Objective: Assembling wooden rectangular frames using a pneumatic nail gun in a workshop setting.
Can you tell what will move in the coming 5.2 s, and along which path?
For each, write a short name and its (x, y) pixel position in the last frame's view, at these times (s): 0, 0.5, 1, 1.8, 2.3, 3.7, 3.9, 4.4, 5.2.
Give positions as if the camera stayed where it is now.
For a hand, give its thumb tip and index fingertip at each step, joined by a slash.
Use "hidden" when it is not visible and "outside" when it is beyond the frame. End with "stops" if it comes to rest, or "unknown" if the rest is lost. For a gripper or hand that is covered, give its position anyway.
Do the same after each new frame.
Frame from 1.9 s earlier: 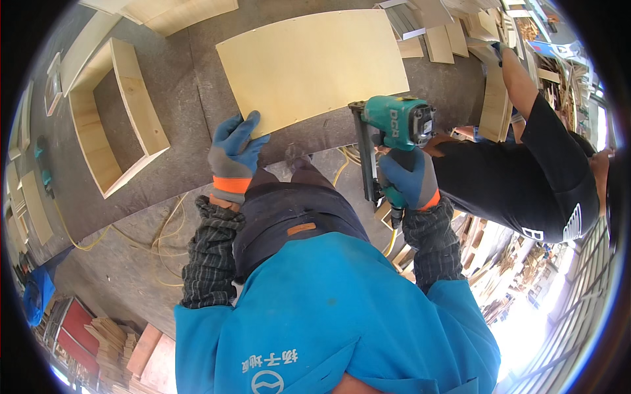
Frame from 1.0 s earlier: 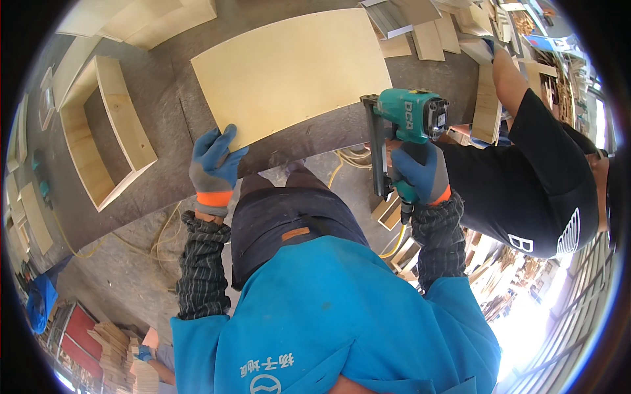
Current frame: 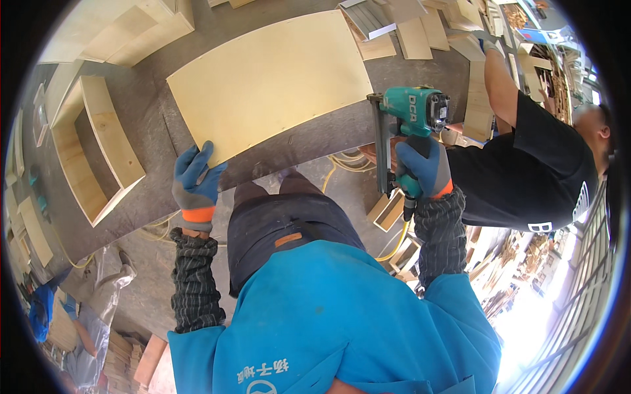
teal pneumatic nail gun: (409, 123) (419, 121) (364, 146) (369, 157) (313, 166) (326, 149) (352, 147) (356, 137) (362, 87)
wooden box with plywood bottom: (270, 82) (272, 81) (249, 94) (260, 84) (263, 77) (257, 73) (256, 72) (259, 69) (253, 51)
left hand: (222, 164)/(211, 145) (223, 165)/(211, 145) (221, 192)/(194, 168) (263, 166)/(252, 155) (257, 142)/(250, 114) (256, 139)/(248, 114) (255, 139)/(248, 114) (248, 140)/(247, 115) (258, 111)/(222, 99)
right hand: (401, 148)/(395, 135) (410, 147)/(403, 137) (360, 167)/(359, 156) (358, 179)/(359, 164) (310, 197)/(311, 180) (325, 180)/(325, 168) (345, 174)/(342, 156) (350, 164)/(346, 146) (366, 95)/(374, 79)

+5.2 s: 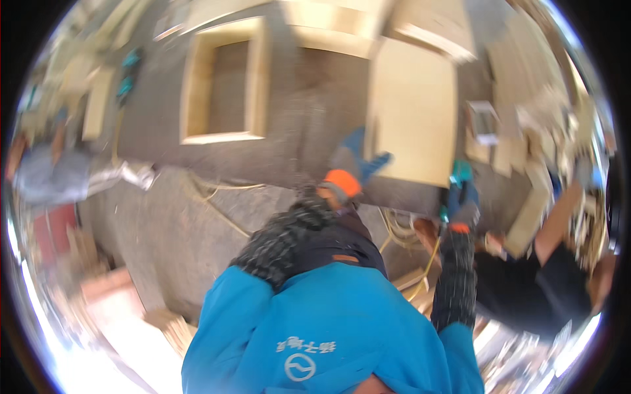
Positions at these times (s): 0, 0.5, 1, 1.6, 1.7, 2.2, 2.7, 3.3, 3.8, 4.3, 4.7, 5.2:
wooden box with plywood bottom: (412, 113) (386, 188) (301, 323) outside outside outside (318, 382) (318, 372) (327, 383) (327, 383) hidden hidden
left hand: (387, 157)/(362, 129) (371, 210)/(352, 186) (322, 291)/(317, 276) (301, 387)/(301, 379) (305, 389)/(304, 381) (316, 383)/(313, 378) (324, 360)/(320, 354) (331, 349)/(327, 345) (344, 345)/(343, 340) (289, 299)/(289, 296) (290, 255)/(290, 247) (251, 173)/(224, 159)
right hand: (457, 186)/(466, 176) (433, 197)/(437, 175) (351, 275)/(345, 251) (298, 393)/(294, 388) outside/(297, 390) (311, 392)/(309, 389) (318, 359)/(314, 363) (319, 348)/(314, 353) (320, 361)/(322, 365) (333, 356)/(340, 355) (377, 324)/(394, 319) (432, 222)/(458, 211)

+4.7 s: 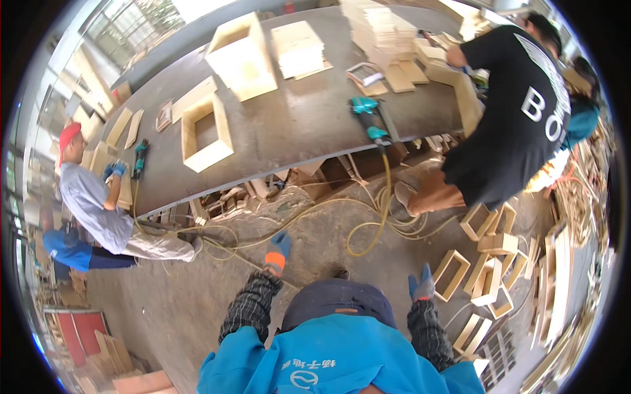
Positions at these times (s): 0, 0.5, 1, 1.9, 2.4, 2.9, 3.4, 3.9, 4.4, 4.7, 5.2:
teal pneumatic nail gun: (369, 116) (369, 116) (372, 120) (371, 101) stops
open rectangular wooden frame: (206, 132) (206, 132) (209, 128) (302, 108) (298, 110) (280, 97) (295, 78) stops
plywood panel: hidden hidden hidden hidden hidden (359, 50) (319, 124) (299, 99) (305, 110) stops
left hand: (287, 236)/(287, 233) (230, 152)/(213, 148) (223, 155)/(216, 157) (276, 147)/(278, 146) (276, 141)/(270, 129) (264, 122)/(246, 117) (273, 140)/(266, 132) (259, 117)/(248, 112) (262, 108)/(259, 96) (259, 135)/(254, 124) (276, 141)/(271, 122)
right hand: (412, 279)/(427, 265) (371, 141)/(380, 120) (378, 142)/(384, 124) (342, 59)/(346, 61) (341, 46)/(345, 52) (391, 67)/(387, 64) (358, 89)/(356, 92) (349, 66)/(345, 59) (363, 103)/(353, 93) (360, 128)/(359, 108) (363, 126)/(360, 110)

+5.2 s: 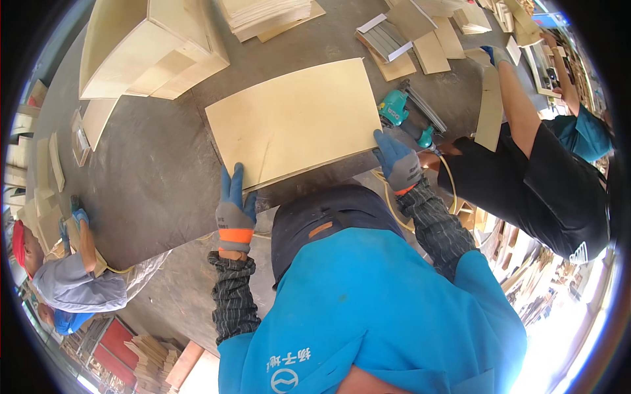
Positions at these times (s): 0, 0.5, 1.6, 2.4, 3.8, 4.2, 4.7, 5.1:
teal pneumatic nail gun: (402, 110) (402, 110) (400, 108) (427, 128) (410, 146) (290, 169) (272, 171) (293, 167)
open rectangular wooden frame: (301, 167) hidden hidden hidden hidden hidden (270, 113) (270, 113)
plywood panel: (294, 120) (291, 107) (290, 102) (287, 104) (284, 102) stops
left hand: (254, 192)/(238, 166) (247, 178)/(240, 161) (323, 136)/(319, 120) (324, 137)/(319, 121) (253, 167)/(241, 146) stops
right hand: (381, 151)/(381, 130) (386, 127)/(379, 111) (389, 127)/(388, 107) (427, 157)/(421, 150) (407, 175)/(401, 159) (297, 202)/(303, 192) (278, 201)/(284, 188) (295, 200)/(301, 187)

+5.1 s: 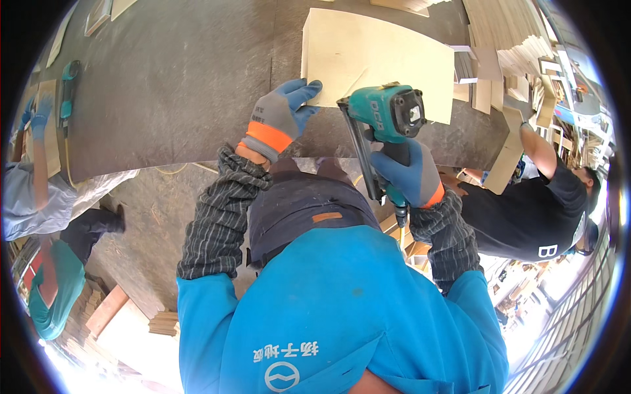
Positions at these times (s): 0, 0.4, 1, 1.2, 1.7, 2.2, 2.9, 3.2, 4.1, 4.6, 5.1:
teal pneumatic nail gun: (385, 126) (397, 129) (423, 135) (437, 140) (453, 143) (450, 157) (462, 155) (459, 156) (455, 170) (418, 161) (430, 168)
open rectangular wooden frame: (377, 67) hidden hidden hidden hidden hidden hidden (396, 91) (400, 98) (407, 97) (407, 96)
plywood panel: (381, 62) (379, 64) (376, 69) (375, 68) (371, 69) (361, 84) (398, 82) (400, 90) (405, 99) (411, 97) (411, 96)
left hand: (317, 105)/(322, 85) (312, 108)/(314, 86) (305, 109)/(308, 86) (304, 108)/(306, 85) (296, 107)/(296, 85) (275, 118)/(268, 87) (354, 137)/(357, 104) (359, 133)/(359, 97) (365, 129)/(381, 105) (369, 129)/(383, 106) (371, 130)/(383, 106)
right hand: (376, 158)/(374, 149) (391, 157)/(385, 139) (416, 159)/(410, 145) (427, 163)/(421, 149) (444, 164)/(436, 151) (441, 170)/(437, 167) (451, 170)/(448, 168) (449, 165)/(444, 165) (445, 189)/(440, 178) (405, 187)/(401, 172) (415, 190)/(410, 172)

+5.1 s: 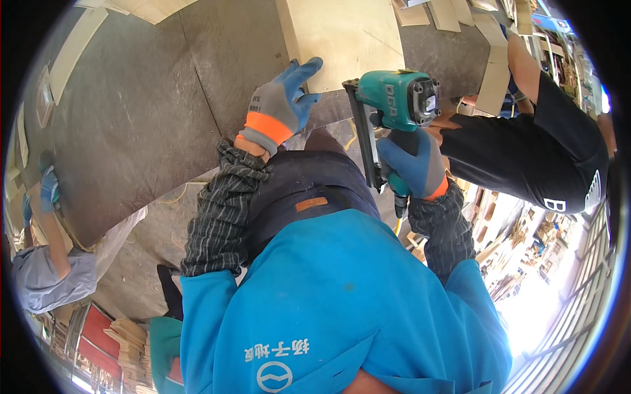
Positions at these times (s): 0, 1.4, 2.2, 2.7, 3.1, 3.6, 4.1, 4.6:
teal pneumatic nail gun: (394, 112) (422, 111) (417, 118) (447, 49) (366, 81) (309, 78) (307, 77) (350, 76)
open rectangular wooden frame: (340, 41) hidden hidden hidden hidden (316, 21) stops
plywood panel: (345, 39) (336, 32) (321, 47) (314, 26) (320, 19) stops
left hand: (317, 94)/(318, 63) (307, 100)/(307, 66) (233, 62)/(231, 35) (249, 93)/(232, 71) (257, 80)/(246, 55) (261, 77)/(254, 51) stops
right hand: (382, 145)/(374, 125) (413, 135)/(404, 119) (406, 137)/(403, 132) (434, 68)/(433, 66) (362, 120)/(363, 117) (309, 117)/(308, 106) (306, 116)/(308, 108) (345, 112)/(338, 93)

